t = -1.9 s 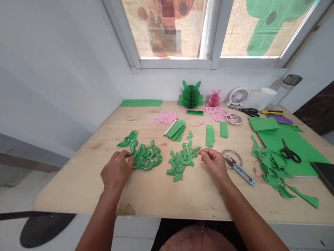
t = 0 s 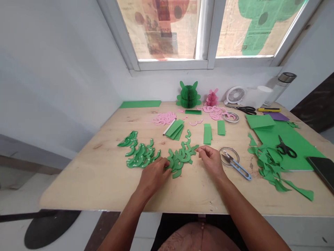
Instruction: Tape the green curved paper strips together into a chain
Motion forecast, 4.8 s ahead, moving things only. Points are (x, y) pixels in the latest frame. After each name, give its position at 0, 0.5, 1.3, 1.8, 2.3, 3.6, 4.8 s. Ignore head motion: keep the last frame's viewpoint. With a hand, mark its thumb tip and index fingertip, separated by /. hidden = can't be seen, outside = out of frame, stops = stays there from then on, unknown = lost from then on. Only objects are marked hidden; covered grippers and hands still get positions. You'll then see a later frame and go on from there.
green curved paper strip: hidden (178, 164) (195, 155) (197, 145) (198, 146) (197, 147) (199, 150)
left hand: (167, 170)/(168, 170) (179, 171)/(180, 169) (191, 150)/(192, 147) (197, 150)/(199, 142) (197, 152)/(201, 146) stops

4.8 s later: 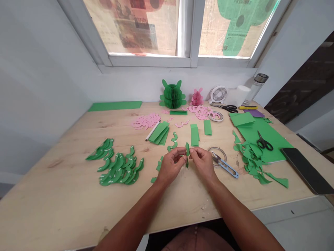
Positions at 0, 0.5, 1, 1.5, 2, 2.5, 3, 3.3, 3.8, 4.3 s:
left hand: (187, 157)/(187, 151) (187, 158)/(187, 149) (183, 155)/(185, 147) (184, 152)/(185, 149) (182, 150)/(184, 151) (183, 151)/(186, 149) (184, 151)/(188, 149) (182, 150)/(186, 148) (183, 151)/(185, 148) (186, 153)/(185, 149)

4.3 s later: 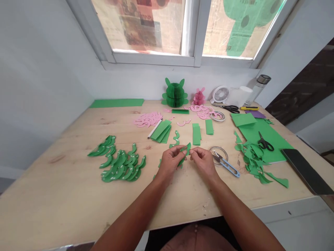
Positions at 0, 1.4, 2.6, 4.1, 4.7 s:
right hand: (190, 151)/(190, 158) (217, 152)/(216, 153) (216, 151)/(216, 154) (191, 150)/(189, 151) (191, 149)/(189, 150)

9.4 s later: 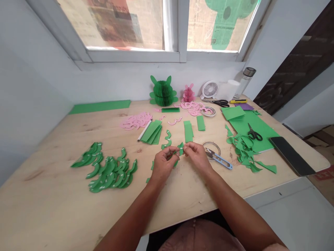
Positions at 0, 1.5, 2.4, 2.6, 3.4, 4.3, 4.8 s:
right hand: (184, 148)/(184, 153) (182, 152)/(182, 155) (198, 143)/(197, 145) (212, 147)/(210, 147) (214, 152)/(212, 151) (215, 152)/(211, 148) (213, 154)/(209, 152)

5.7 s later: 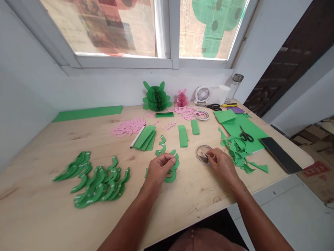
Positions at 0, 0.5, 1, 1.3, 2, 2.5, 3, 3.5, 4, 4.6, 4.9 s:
blue-handled thread snips: (208, 158) (208, 159) (208, 160) (208, 160) (201, 163) (192, 165) (189, 168) (187, 171) (183, 170) (182, 167) (182, 167)
left hand: (177, 159)/(174, 161) (177, 159)/(174, 161) (177, 159)/(175, 161) (178, 160)/(175, 161) (179, 159)/(175, 158) (177, 160)/(178, 160) (179, 161)/(180, 160) (182, 161)/(182, 161) stops
right hand: (210, 157)/(207, 157) (208, 157)/(208, 158) (209, 157)/(207, 158) (210, 157)/(207, 156) (198, 155)/(198, 151) (191, 156)/(192, 151) (188, 158)/(189, 153) (185, 161)/(186, 156) (188, 161)/(186, 161) (186, 161)/(184, 165) (185, 161)/(183, 164)

